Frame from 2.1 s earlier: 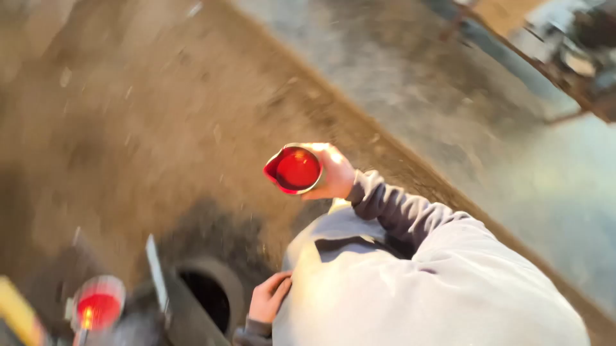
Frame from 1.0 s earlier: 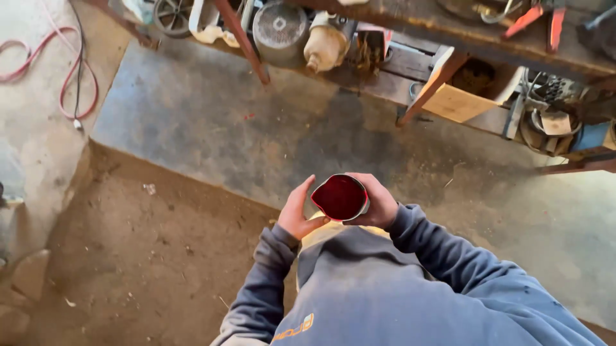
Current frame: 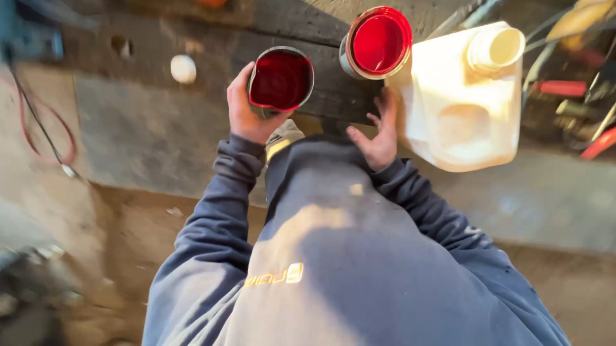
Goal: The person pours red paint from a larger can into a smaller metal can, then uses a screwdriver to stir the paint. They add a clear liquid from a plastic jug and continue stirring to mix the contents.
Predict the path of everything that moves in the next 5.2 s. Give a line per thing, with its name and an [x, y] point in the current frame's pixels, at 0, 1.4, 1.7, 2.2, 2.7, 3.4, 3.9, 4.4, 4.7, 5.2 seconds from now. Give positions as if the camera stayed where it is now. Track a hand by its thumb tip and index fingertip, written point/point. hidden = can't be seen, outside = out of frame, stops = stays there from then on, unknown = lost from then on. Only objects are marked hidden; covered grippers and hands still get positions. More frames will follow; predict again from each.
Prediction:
small metal can with spout: [280, 82] [274, 56] [284, 58] [282, 57] [279, 58] stops
larger can of red paint: [376, 43] [357, 63] [344, 70] [329, 62] [326, 62] [321, 60] [312, 53] stops
left hand: [291, 109]/[253, 67] [262, 86]/[249, 21] [276, 88]/[266, 23] [278, 91]/[265, 19] [277, 90]/[266, 21] [273, 92]/[265, 24] [272, 91]/[263, 22] [275, 92]/[265, 22] [274, 92]/[267, 23] [275, 94]/[268, 26]
right hand: [350, 131]/[389, 91] [320, 87]/[387, 49] [324, 90]/[384, 51] [315, 85]/[354, 37] [315, 87]/[345, 33] [318, 91]/[324, 27] [310, 90]/[307, 23] [316, 89]/[305, 20] [321, 94]/[311, 21] [314, 91]/[310, 22]

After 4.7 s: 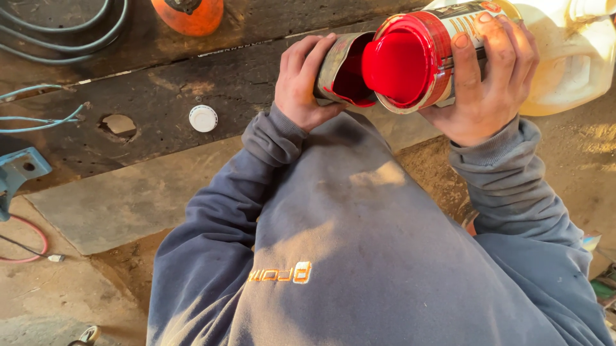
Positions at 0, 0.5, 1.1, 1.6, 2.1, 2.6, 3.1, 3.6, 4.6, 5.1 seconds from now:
small metal can with spout: [343, 70] [344, 72] [346, 73] [346, 75] [349, 75] [350, 74] [349, 75] [350, 75] [337, 82] [328, 86]
larger can of red paint: [430, 58] [431, 60] [433, 61] [433, 64] [436, 63] [437, 63] [437, 64] [438, 65] [417, 74] [412, 76]
left hand: [343, 104]/[332, 37] [343, 105]/[331, 39] [344, 107]/[332, 40] [345, 108]/[331, 42] [347, 107]/[334, 39] [348, 106]/[335, 41] [346, 105]/[333, 42] [346, 105]/[335, 42] [328, 110]/[317, 50] [326, 113]/[299, 53]
right hand: [424, 94]/[464, 39] [419, 95]/[465, 41] [424, 96]/[467, 42] [425, 97]/[470, 46] [430, 96]/[474, 45] [431, 95]/[472, 45] [428, 96]/[472, 44] [424, 101]/[471, 49] [396, 104]/[467, 53] [373, 113]/[455, 57]

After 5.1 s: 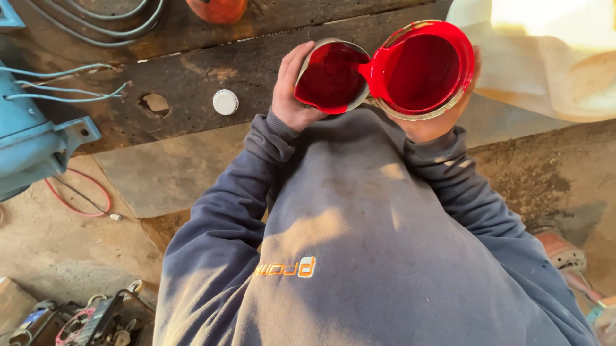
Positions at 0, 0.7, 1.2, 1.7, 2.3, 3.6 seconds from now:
small metal can with spout: [331, 77] [333, 72] [344, 89] [279, 50] [282, 58] [283, 55]
larger can of red paint: [422, 70] [428, 70] [429, 44] [417, 47] [415, 55] [424, 64]
left hand: [336, 105]/[309, 44] [333, 84]/[296, 49] [334, 100]/[308, 63] [296, 80]/[250, 26] [285, 98]/[250, 58] [392, 92]/[421, 19]
right hand: [379, 108]/[469, 51] [380, 105]/[457, 47] [379, 78]/[466, 24] [392, 89]/[438, 31] [421, 73]/[434, 14] [437, 147]/[442, 138]

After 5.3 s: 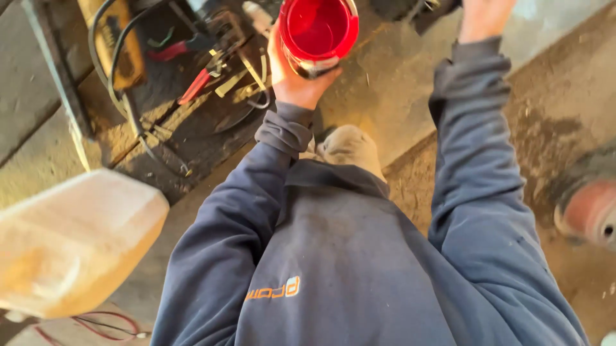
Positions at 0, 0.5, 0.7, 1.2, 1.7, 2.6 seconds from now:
larger can of red paint: [318, 31] [346, 6] [355, 15] [365, 16] [367, 3] [355, 3]
dark rag: hidden [438, 12] [422, 2] outside [404, 22] [520, 62]
left hand: [341, 72]/[278, 20] [380, 43]/outside [376, 40]/outside [394, 36]/outside [387, 2]/outside [412, 122]/[418, 112]

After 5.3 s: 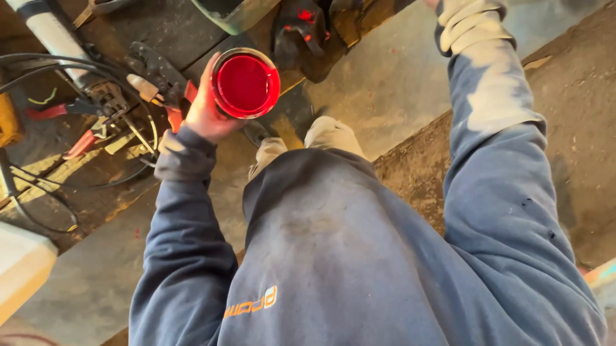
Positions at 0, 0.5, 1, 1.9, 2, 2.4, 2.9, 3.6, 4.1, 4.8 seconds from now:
larger can of red paint: [244, 85] [258, 91] [253, 96] [260, 90] [262, 89] [259, 90] [258, 91] [265, 91] [264, 91] [269, 90]
screwdriver with red and black handle: hidden [468, 3] [341, 152] [301, 144] [302, 140] [303, 135] [306, 116] [311, 103] [319, 111] [321, 111]
left hand: [251, 118]/[216, 54] [281, 110]/[224, 71] [200, 66]/[246, 62] [273, 100]/[206, 63] [273, 102]/[216, 59] [269, 103]/[204, 61] [210, 67]/[246, 59] [274, 113]/[216, 73] [275, 113]/[216, 73] [270, 114]/[209, 74]

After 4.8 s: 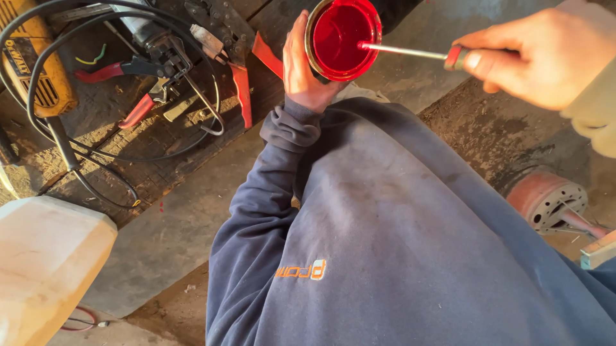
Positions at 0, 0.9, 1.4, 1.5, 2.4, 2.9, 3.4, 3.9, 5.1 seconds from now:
screwdriver with red and black handle: [447, 58] [445, 62] [465, 61] [463, 56] [432, 65] [439, 38] [433, 9] [407, 11] [460, 61]
left hand: [354, 67]/[297, 16] [356, 66]/[298, 17] [358, 66]/[298, 16] [357, 65]/[298, 17] [356, 61]/[296, 13] [354, 67]/[294, 19] [351, 70]/[296, 21] [349, 76]/[305, 12] [343, 77]/[307, 19]
right hand: [466, 63]/[457, 48] [467, 82]/[454, 56] [479, 91]/[471, 69] [474, 80]/[471, 60] [445, 89]/[444, 58] [456, 61]/[447, 33] [458, 23]/[442, 10] [429, 19]/[420, 9] [487, 57]/[466, 62]

